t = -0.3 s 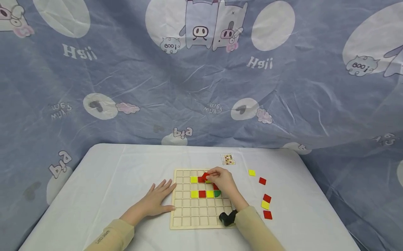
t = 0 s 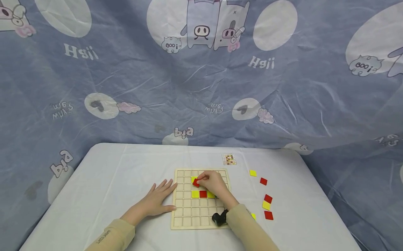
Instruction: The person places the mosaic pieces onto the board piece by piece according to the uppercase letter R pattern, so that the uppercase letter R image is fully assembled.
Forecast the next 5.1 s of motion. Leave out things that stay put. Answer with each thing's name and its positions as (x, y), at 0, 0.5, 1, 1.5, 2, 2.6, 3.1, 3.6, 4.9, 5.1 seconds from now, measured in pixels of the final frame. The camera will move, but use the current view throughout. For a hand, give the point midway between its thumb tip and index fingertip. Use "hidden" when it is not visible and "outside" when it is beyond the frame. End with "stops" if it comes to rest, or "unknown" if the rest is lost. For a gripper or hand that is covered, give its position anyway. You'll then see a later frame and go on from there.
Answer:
red square tile: (268, 199) (268, 199) (268, 199) (268, 199) (268, 199) (268, 197) (234, 198) (204, 201) (195, 202) (195, 202)
right hand: (202, 182) (200, 186) (208, 183) (239, 193) (270, 193) (270, 197) (237, 194) (208, 198) (214, 195) (228, 195)

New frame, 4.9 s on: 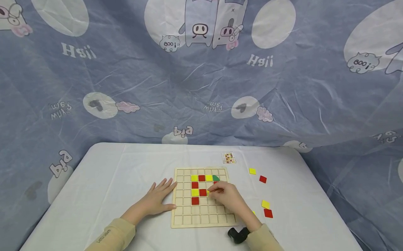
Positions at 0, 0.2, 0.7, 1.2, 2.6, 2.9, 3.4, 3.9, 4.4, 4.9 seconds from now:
yellow square tile: (254, 213) (254, 213) (254, 213) (251, 214) (196, 208) stops
right hand: (213, 193) (227, 193) (250, 208) (253, 216) (199, 208) (199, 209) (206, 204) (246, 197) (269, 210) (269, 213)

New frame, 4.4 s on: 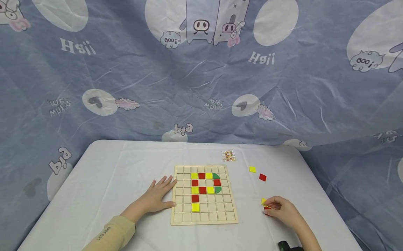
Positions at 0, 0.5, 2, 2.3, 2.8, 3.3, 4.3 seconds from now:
red square tile: (268, 209) (269, 209) (196, 215) stops
yellow square tile: (264, 201) (264, 201) (264, 201) (264, 201) (264, 201) (265, 200) (238, 192)
right hand: (269, 209) (269, 212) (198, 215) (200, 215) (233, 193) (266, 199) (240, 194)

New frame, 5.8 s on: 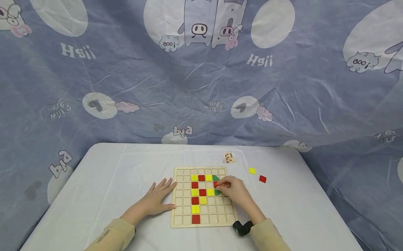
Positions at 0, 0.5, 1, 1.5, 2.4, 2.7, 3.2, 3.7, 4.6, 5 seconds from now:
red square tile: (263, 178) (263, 177) (264, 181) (252, 180) (213, 208) stops
yellow square tile: (253, 171) (253, 171) (253, 171) (253, 171) (253, 171) (253, 171) (253, 171) (253, 170) (242, 178) (227, 203)
right hand: (223, 187) (264, 177) (268, 182) (256, 182) (217, 208) (216, 208) (238, 181) (258, 170) (247, 180) (231, 201)

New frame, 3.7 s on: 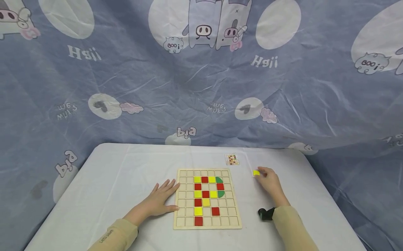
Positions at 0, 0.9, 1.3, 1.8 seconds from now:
yellow square tile: (257, 172) (246, 181) (230, 205) (225, 219)
right hand: (262, 173) (251, 183) (234, 203) (229, 219)

